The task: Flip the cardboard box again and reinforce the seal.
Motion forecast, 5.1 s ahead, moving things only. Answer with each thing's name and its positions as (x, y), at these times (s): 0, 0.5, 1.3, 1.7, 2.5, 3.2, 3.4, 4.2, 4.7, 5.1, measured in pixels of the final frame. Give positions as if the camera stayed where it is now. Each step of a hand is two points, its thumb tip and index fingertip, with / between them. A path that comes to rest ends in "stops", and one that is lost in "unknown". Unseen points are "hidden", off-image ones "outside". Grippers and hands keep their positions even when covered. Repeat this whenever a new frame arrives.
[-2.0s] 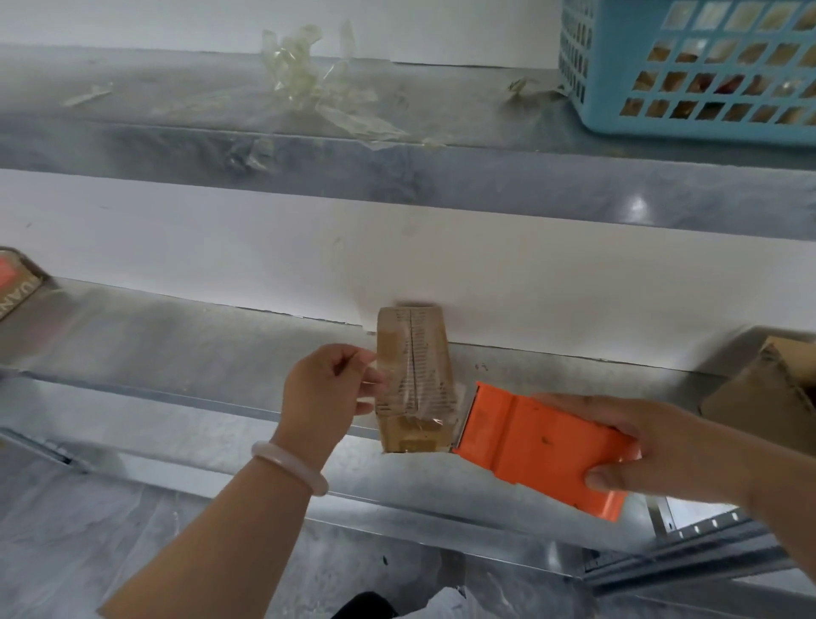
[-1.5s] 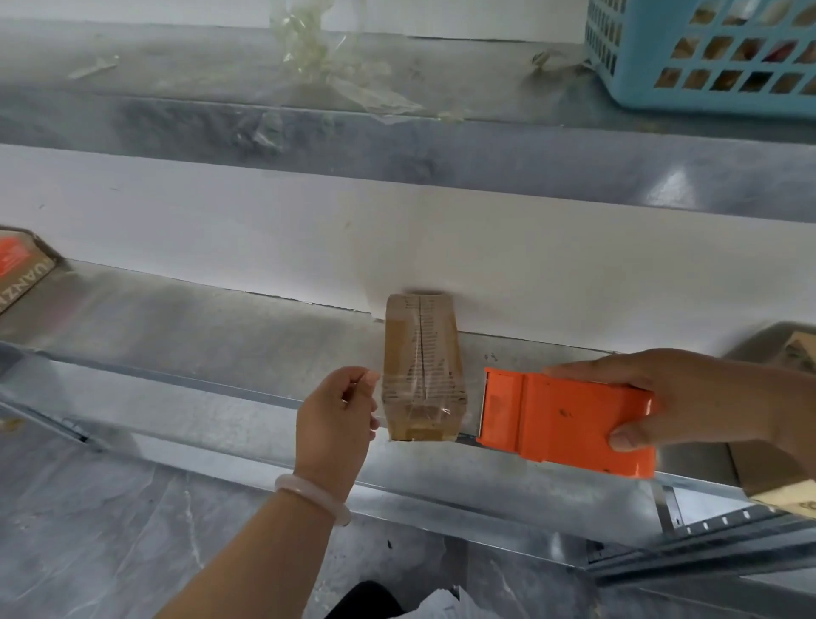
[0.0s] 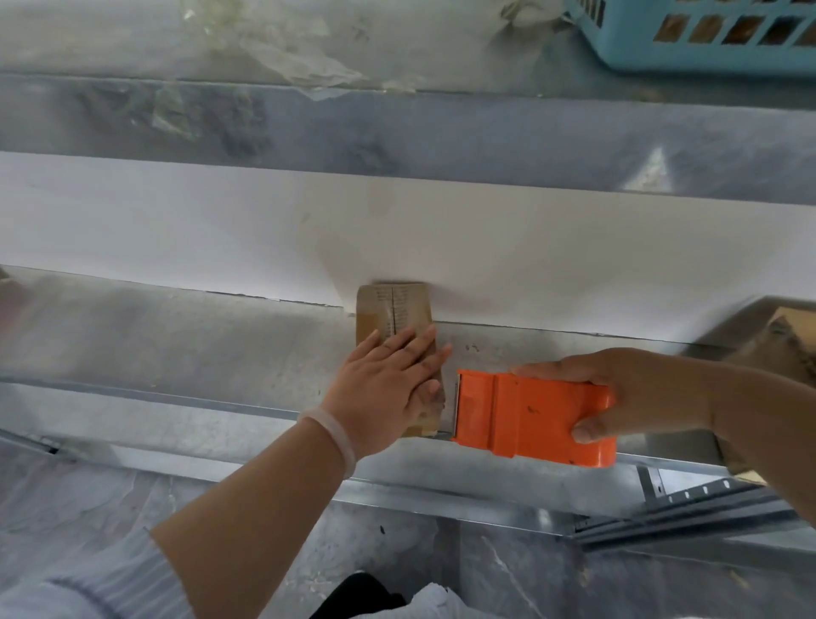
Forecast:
orange tape dispenser: (534, 417) (546, 427) (482, 443) (494, 435) (544, 434) (487, 438) (488, 439) (503, 421) (529, 432) (541, 367)
left hand: (432, 378)/(444, 349) (433, 377)/(442, 346) (442, 380)/(441, 335) (443, 382)/(443, 334) (449, 390)/(442, 335) (442, 393)/(445, 327) (444, 394)/(444, 330) (443, 391)/(449, 337) (433, 385)/(449, 328) (431, 383)/(444, 328)
right hand: (565, 439)/(516, 366) (543, 446)/(489, 367) (476, 434)/(457, 387) (485, 439)/(458, 384) (521, 434)/(494, 366) (462, 423)/(455, 385) (461, 424)/(455, 390) (469, 441)/(464, 371) (501, 441)/(498, 374) (533, 416)/(521, 350)

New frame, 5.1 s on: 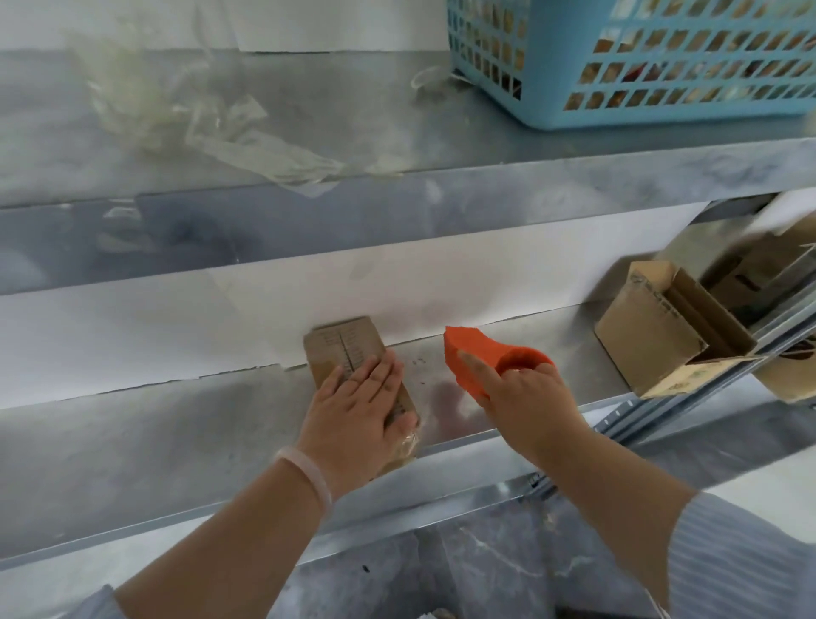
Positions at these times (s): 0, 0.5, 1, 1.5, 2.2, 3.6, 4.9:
small taped cardboard box with printed text: (360, 388) (360, 388) (360, 388) (360, 388) (360, 388) (362, 394) (357, 426)
orange tape dispenser: (491, 361) (470, 366) stops
left hand: (412, 410)/(400, 353) (414, 411)/(398, 363) (423, 414)/(400, 353) (419, 413)/(399, 354) (397, 428)/(383, 408) (338, 428)/(321, 399) (297, 402)/(263, 386)
right hand: (495, 405)/(468, 351) (488, 421)/(458, 390) (419, 405)/(413, 405) (412, 410)/(414, 420) (399, 434)/(387, 407) (409, 405)/(401, 375) (389, 383)/(405, 336)

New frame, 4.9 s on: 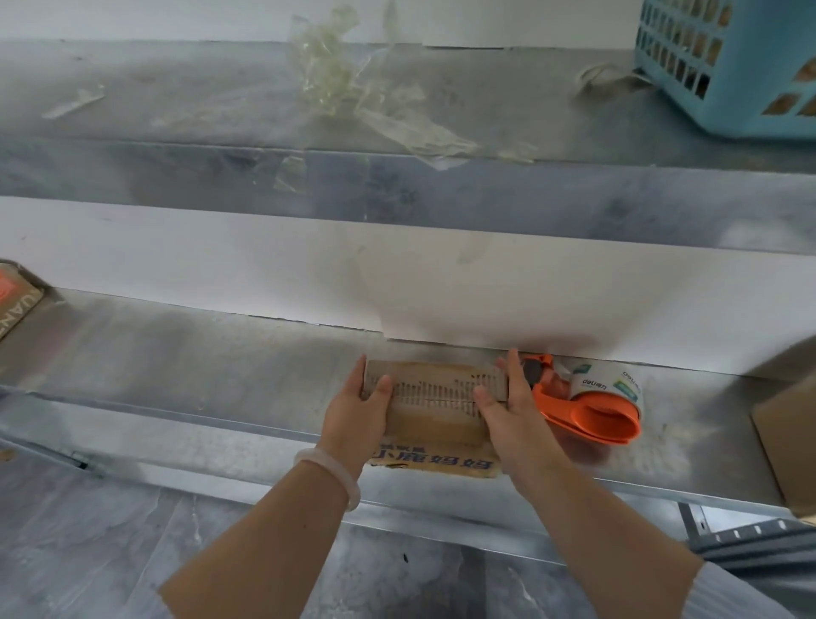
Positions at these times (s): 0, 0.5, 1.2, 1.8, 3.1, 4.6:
small taped cardboard box with printed text: (432, 415) (435, 418) (372, 426) (62, 389) outside outside
left hand: (386, 372)/(363, 349) (371, 377)/(367, 351) (330, 435)/(310, 396) (82, 440)/(28, 375) outside (21, 355)/(62, 312)
right hand: (474, 384)/(504, 345) (476, 387)/(498, 349) (427, 412)/(428, 369) (157, 367)/(184, 312) outside/(6, 287) outside/(77, 334)

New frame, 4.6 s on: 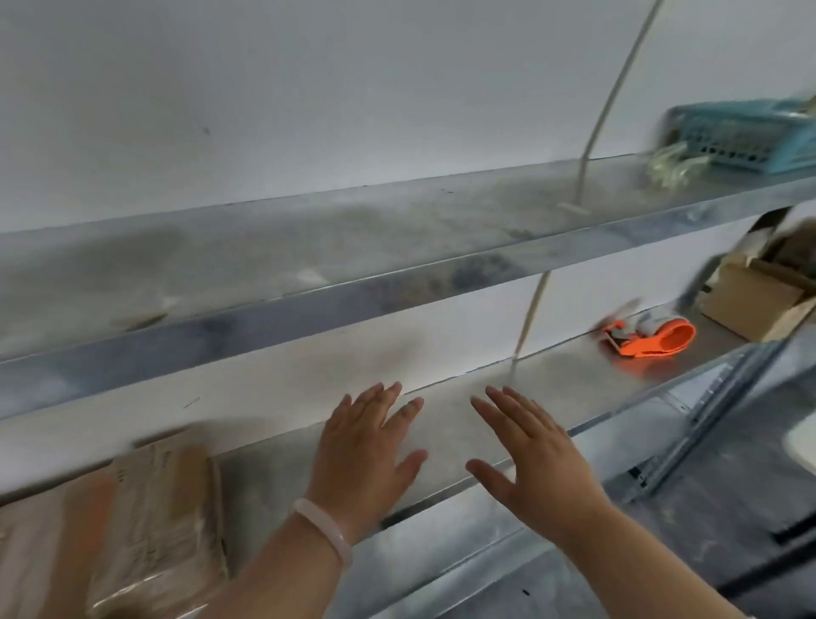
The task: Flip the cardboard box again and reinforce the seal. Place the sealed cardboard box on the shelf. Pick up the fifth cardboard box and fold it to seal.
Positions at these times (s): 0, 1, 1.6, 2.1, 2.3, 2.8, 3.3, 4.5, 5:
small brown cardboard box with black logo on flap: (755, 296) (755, 296) (755, 296) (754, 306) (748, 309) (743, 297) (741, 284) (759, 283) (756, 282)
left hand: (423, 451)/(416, 404) outside (798, 295)/(785, 277) (773, 278)/(738, 263) (750, 290)/(718, 269) (742, 300)/(721, 276) (740, 299)/(714, 280) (728, 296)/(700, 299) (688, 329)/(688, 325)
right hand: (467, 457)/(472, 401) outside outside outside/(812, 304) (813, 296)/(802, 297) (769, 283)/(759, 274) (766, 300)/(752, 271) (742, 311)/(730, 285) (737, 313)/(719, 289)

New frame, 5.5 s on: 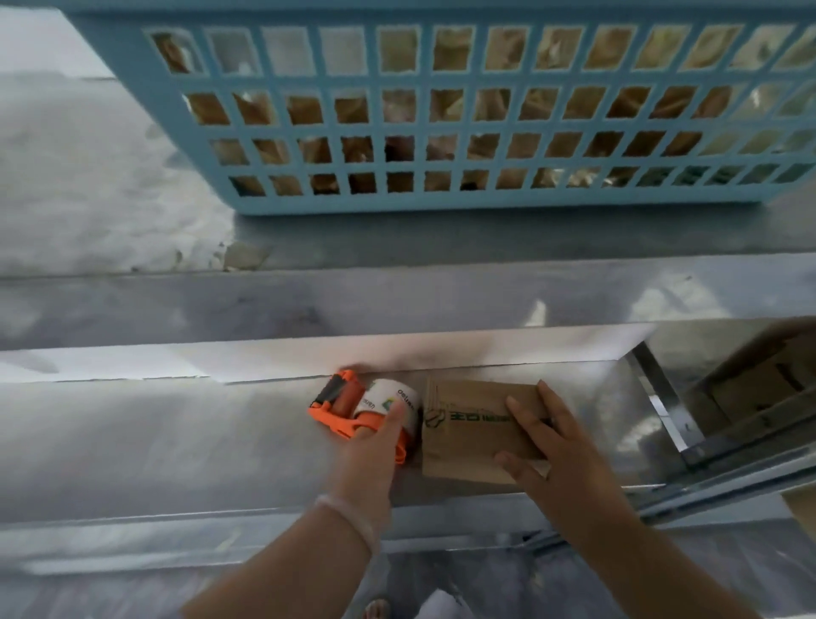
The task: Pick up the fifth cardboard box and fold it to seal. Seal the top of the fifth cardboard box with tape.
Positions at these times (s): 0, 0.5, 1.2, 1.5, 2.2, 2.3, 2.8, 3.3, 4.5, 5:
orange tape dispenser: (366, 412) (350, 430) (449, 436) (514, 409) (595, 442) (607, 453) (554, 504) (564, 489) (572, 428) (573, 424)
small brown cardboard box with black logo on flap: (482, 430) (466, 432) (532, 553) (532, 553) (532, 553) (532, 553) (532, 553) (532, 553) (532, 553) (465, 436)
left hand: (405, 398)/(405, 418) (353, 427)/(364, 420) (394, 404)/(439, 405) (441, 399)/(471, 423) (504, 439)/(532, 441) (507, 441)/(532, 438) (489, 404)/(509, 412) (468, 371)/(482, 374) (449, 392)/(465, 338) (432, 397)/(436, 381)
right hand: (504, 461)/(508, 401) (486, 452)/(493, 392) (543, 407)/(537, 371) (545, 399)/(492, 386) (635, 431)/(583, 391) (650, 457)/(590, 395) (584, 533)/(556, 427) (589, 520)/(562, 408) (573, 462)/(585, 388) (581, 454)/(583, 379)

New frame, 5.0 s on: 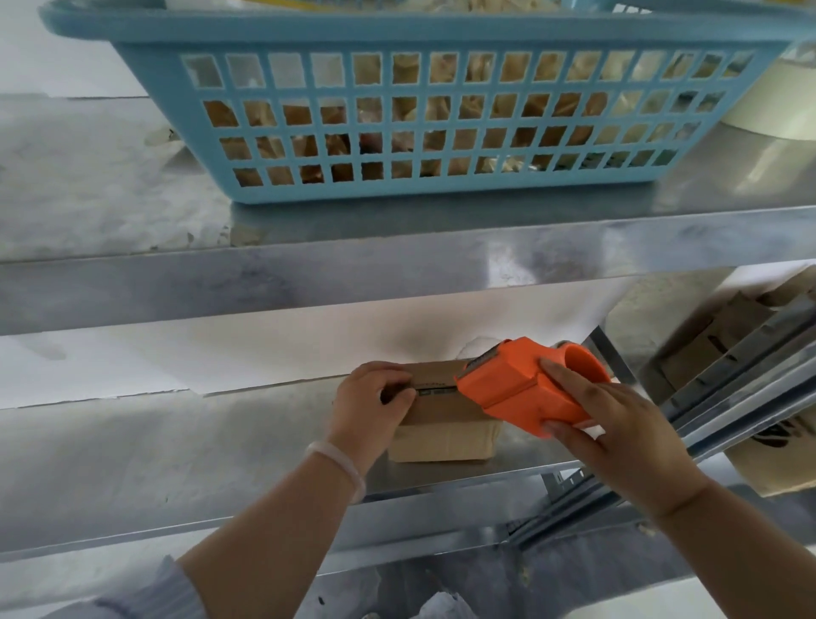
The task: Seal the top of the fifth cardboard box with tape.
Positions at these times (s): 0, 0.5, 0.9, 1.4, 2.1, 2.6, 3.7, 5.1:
orange tape dispenser: (533, 385) (473, 374) (425, 374) (392, 393) (385, 402) (374, 400) (402, 379) (506, 399)
small brown cardboard box with black logo on flap: (442, 412) (400, 406) (367, 435) (368, 448) (366, 456) stops
left hand: (411, 387)/(413, 373) (377, 397)/(372, 375) (349, 419)/(352, 390) (354, 412)/(352, 407) (312, 376)/(320, 379) (290, 391)/(296, 397) (284, 387)/(291, 388) (368, 396)/(378, 400)
right hand: (544, 416)/(541, 352) (491, 407)/(486, 338) (440, 402)/(423, 329) (399, 393)/(379, 353) (392, 402)/(365, 364) (375, 399)/(353, 362) (405, 380)/(380, 345) (518, 406)/(485, 359)

